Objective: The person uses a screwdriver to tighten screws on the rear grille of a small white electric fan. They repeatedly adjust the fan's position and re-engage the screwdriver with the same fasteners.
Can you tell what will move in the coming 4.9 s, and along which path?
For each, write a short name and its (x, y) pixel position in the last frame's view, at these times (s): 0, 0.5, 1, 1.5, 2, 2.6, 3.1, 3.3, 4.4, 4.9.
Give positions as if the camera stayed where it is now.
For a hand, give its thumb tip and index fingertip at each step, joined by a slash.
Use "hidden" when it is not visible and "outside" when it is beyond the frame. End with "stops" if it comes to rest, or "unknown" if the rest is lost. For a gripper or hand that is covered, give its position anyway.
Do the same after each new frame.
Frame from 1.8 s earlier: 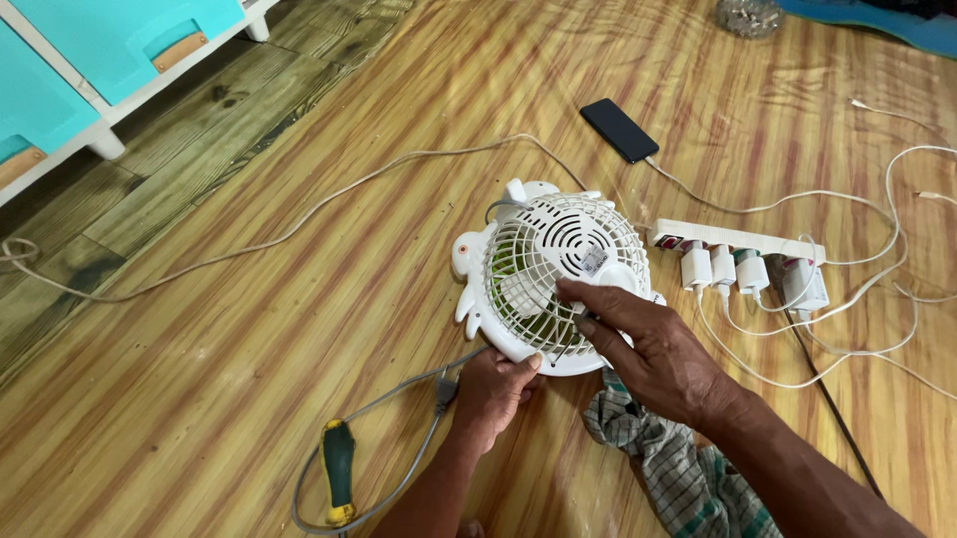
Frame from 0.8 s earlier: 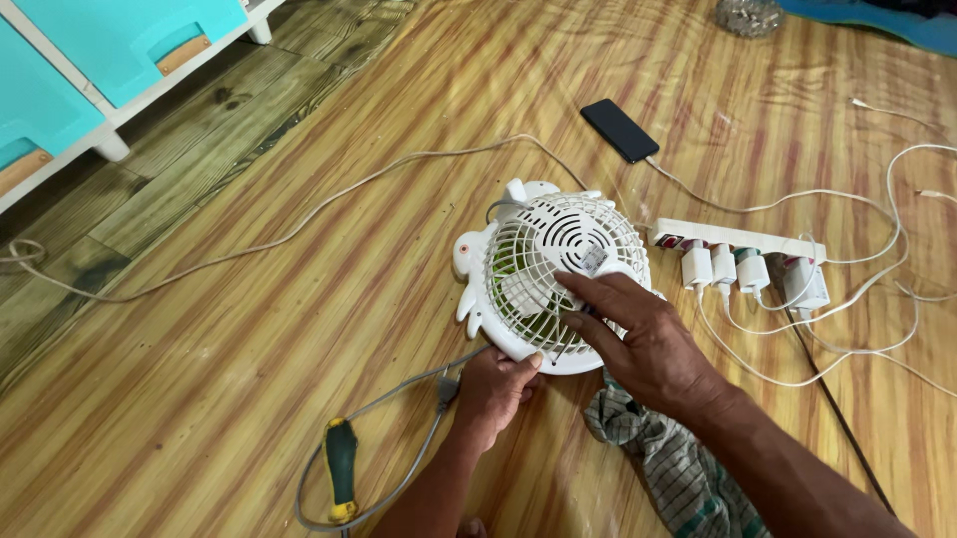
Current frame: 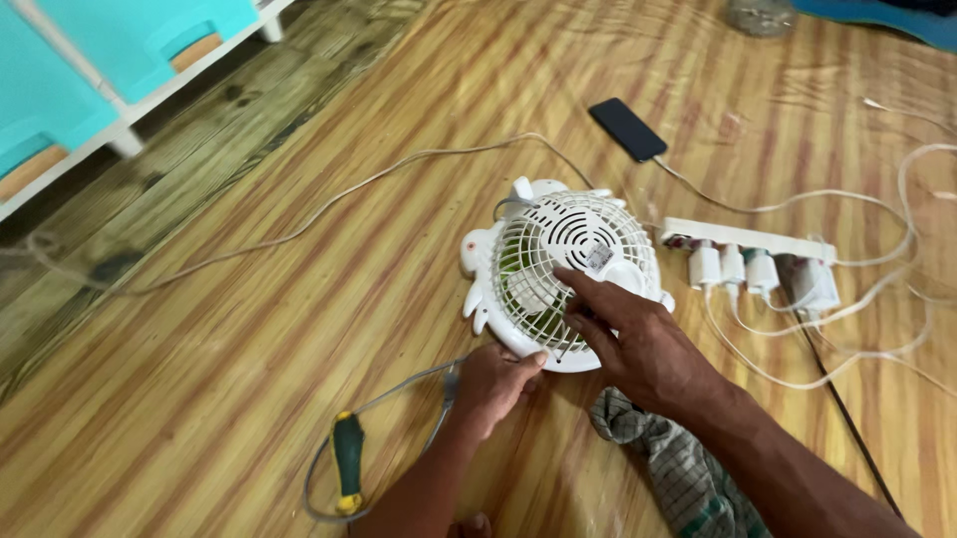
blue-handled screwdriver: (577, 326) (563, 330) (580, 319) (561, 348) (556, 348) (568, 341) (563, 351) stops
left hand: (541, 360)/(534, 367) (532, 315)/(538, 253) (564, 361)/(580, 337) (526, 314)/(557, 257) (545, 285)/(523, 230) stops
right hand: (571, 326)/(558, 272) (570, 335)/(560, 279) (571, 330)/(569, 308) (576, 341)/(598, 324) (578, 343)/(578, 326) (597, 345)/(597, 327) (602, 356)/(579, 340) (599, 346)/(564, 325) (606, 357)/(573, 339) (608, 356)/(588, 347)

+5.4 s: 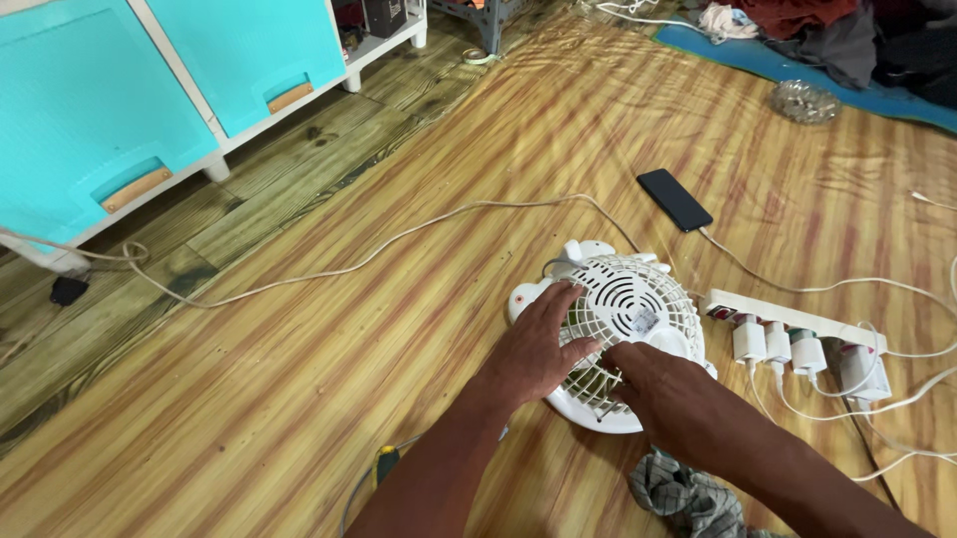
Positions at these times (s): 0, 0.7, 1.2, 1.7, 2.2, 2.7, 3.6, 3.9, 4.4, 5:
small white electric fan: (615, 336) (609, 338) (612, 336) (615, 335) (614, 344) (593, 314) stops
blue-handled screwdriver: (615, 396) (642, 362) (631, 358) (595, 360) (570, 319) (561, 206) (543, 226) (536, 227) (537, 252) (526, 251)
left hand: (594, 345)/(573, 288) (593, 353)/(570, 301) (579, 339)/(577, 310) (572, 334)/(563, 306) (550, 305)/(550, 298) (511, 219)/(512, 221) (495, 242)/(494, 233) (498, 246)/(491, 226) (507, 256)/(501, 238) (509, 244)/(504, 247)
right hand: (614, 397)/(611, 370) (613, 361)/(631, 345) (597, 352)/(607, 357) (580, 359)/(589, 352) (579, 323)/(584, 323) (562, 215)/(569, 218) (535, 234)/(548, 236) (531, 234)/(550, 234) (536, 259)/(549, 260) (530, 258)/(533, 254)

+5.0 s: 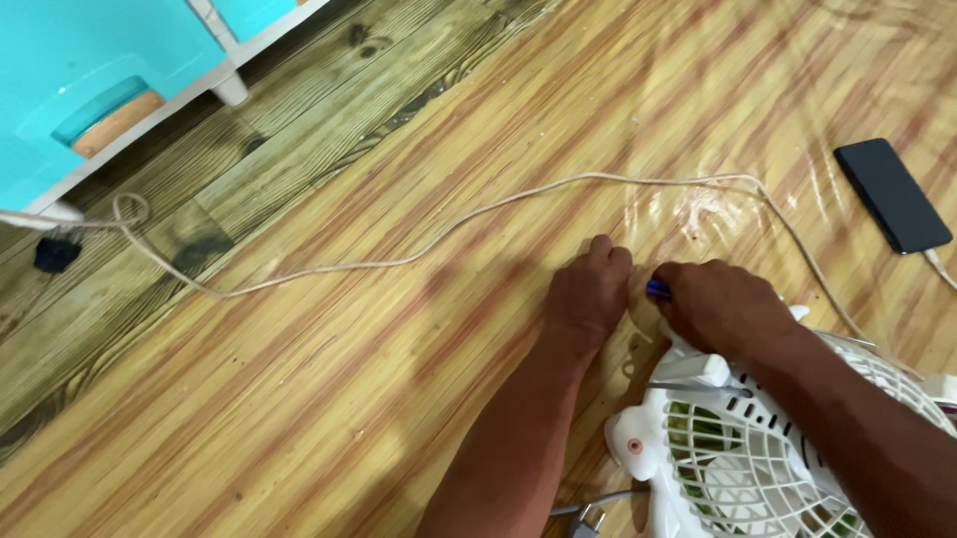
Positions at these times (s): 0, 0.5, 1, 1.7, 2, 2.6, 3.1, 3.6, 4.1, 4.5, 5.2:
small white electric fan: (778, 463) (778, 463) (778, 463) (778, 463) (778, 463) outside outside outside outside outside (795, 469)
blue-handled screwdriver: (659, 288) (667, 284) (770, 394) outside outside outside outside outside outside outside outside
tiny metal screw: (630, 267) (642, 270) (720, 358) hidden hidden hidden hidden hidden hidden hidden hidden
left hand: (632, 268)/(621, 268) (635, 254)/(633, 287) (715, 341)/(707, 377) outside outside outside outside outside outside outside outside/(679, 524)
right hand: (665, 305)/(668, 292) (659, 292)/(657, 277) (740, 400)/(739, 382) outside outside outside outside outside outside outside outside

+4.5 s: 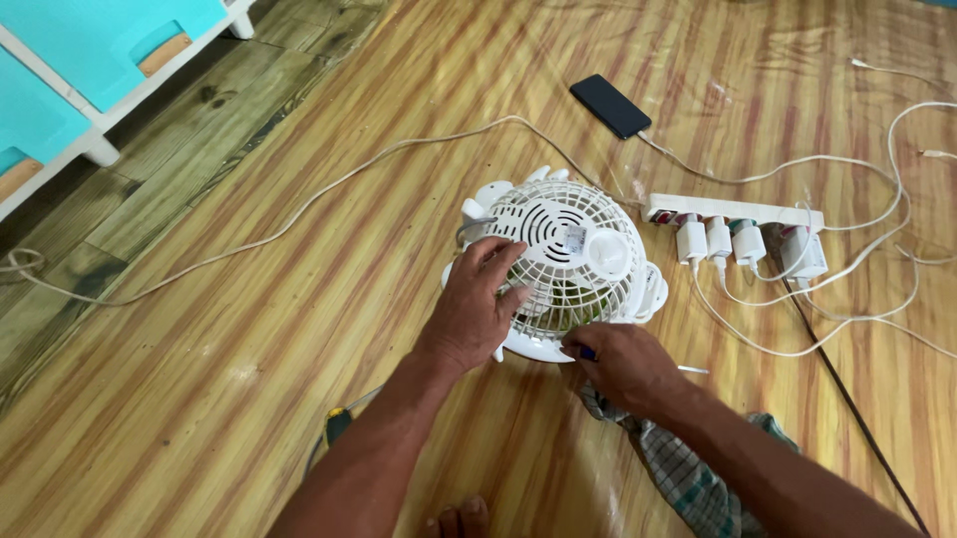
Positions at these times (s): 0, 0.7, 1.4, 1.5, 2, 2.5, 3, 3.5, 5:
small white electric fan: (558, 265) (556, 254) (564, 249) (564, 250) (566, 247) (564, 257) stops
blue-handled screwdriver: (589, 353) (585, 341) (570, 341) (561, 336) (562, 331) (566, 347) (551, 354) (539, 363) (566, 306)
left hand: (530, 294)/(520, 243) (489, 312)/(476, 299) (509, 318)/(501, 325) (513, 323)/(505, 330) (517, 324)/(516, 322) (514, 342)/(515, 331) (518, 343)/(519, 329) (515, 349)/(516, 331) (513, 352)/(514, 332)
right hand: (575, 353)/(568, 352) (587, 344)/(575, 335) (555, 341)/(551, 330) (546, 338)/(544, 328) (540, 327)/(539, 322) (542, 343)/(541, 335) (535, 354)/(530, 336) (528, 367)/(527, 350) (556, 321)/(558, 290)

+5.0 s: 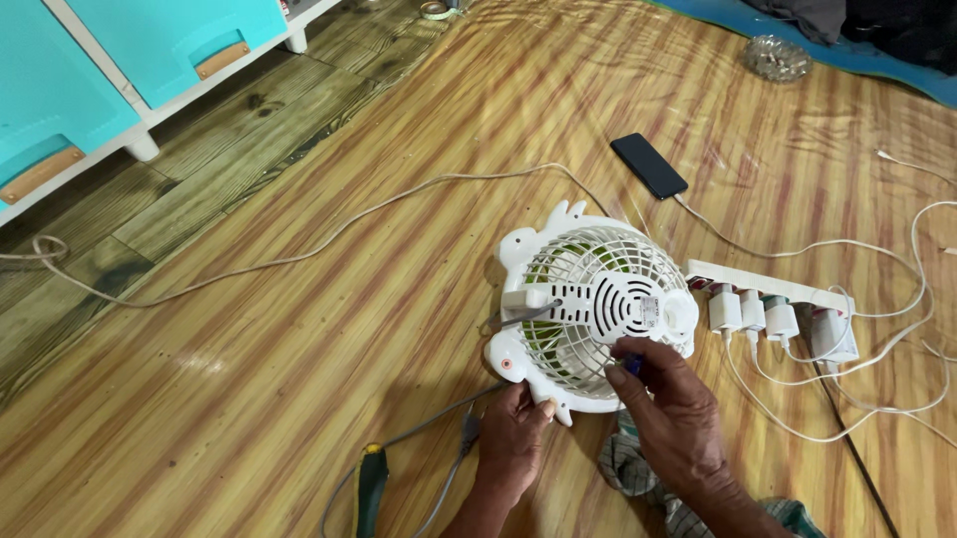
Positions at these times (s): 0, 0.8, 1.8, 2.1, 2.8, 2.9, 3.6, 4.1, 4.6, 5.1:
blue-handled screwdriver: (627, 366) (627, 357) (590, 368) (585, 368) (599, 369) (596, 369) (594, 363) (599, 356) (588, 369) (584, 372)
left hand: (553, 403)/(554, 381) (548, 400)/(550, 381) (554, 391)/(554, 383) (573, 404)/(554, 394) (570, 397)/(569, 399) (570, 397)/(568, 398) (547, 368)/(538, 384) (536, 364)/(541, 387) (548, 383)/(540, 378) (577, 401)/(555, 387)
right hand: (615, 381)/(618, 348) (621, 365)/(628, 332) (584, 355)/(587, 323) (575, 357)/(571, 317) (600, 352)/(593, 314) (597, 355)/(596, 317) (594, 356)/(592, 314) (590, 362)/(585, 324) (598, 357)/(586, 306) (586, 356)/(578, 321)

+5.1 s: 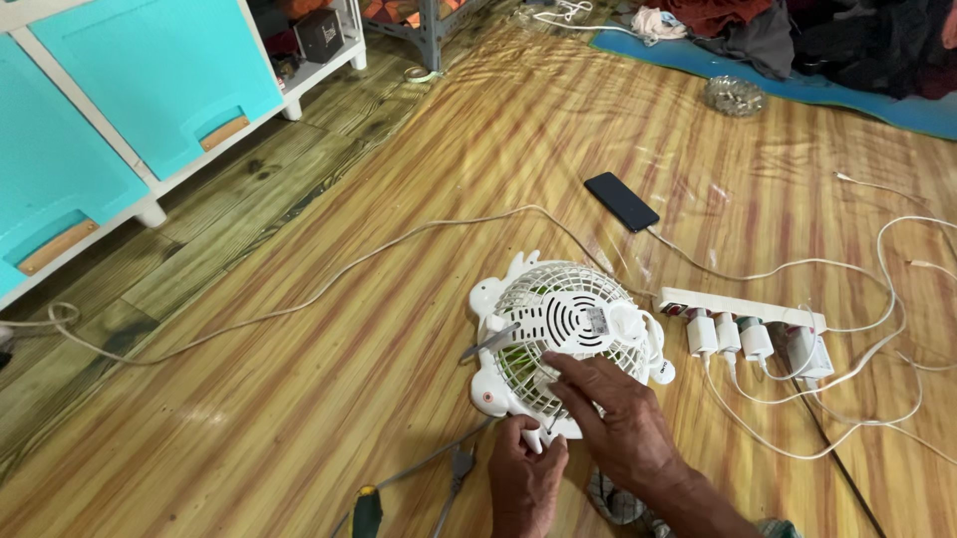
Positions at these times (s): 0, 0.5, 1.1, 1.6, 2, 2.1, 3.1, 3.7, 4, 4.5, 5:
left hand: (562, 437)/(540, 424) (556, 434)/(550, 429) (560, 435)/(550, 430) (561, 425)/(553, 433) (561, 423)/(550, 429) (560, 423)/(549, 430) (550, 438)/(551, 436) (554, 436)/(550, 433) (549, 439)/(547, 439) (546, 436)/(544, 447) (550, 430)/(544, 438)
right hand: (559, 392)/(549, 358) (546, 393)/(537, 356) (558, 390)/(549, 344) (557, 395)/(551, 350) (557, 392)/(549, 350) (554, 392)/(551, 347) (560, 407)/(543, 373) (562, 413)/(563, 396) (572, 417)/(555, 405) (565, 416)/(563, 404) (564, 418)/(542, 388)

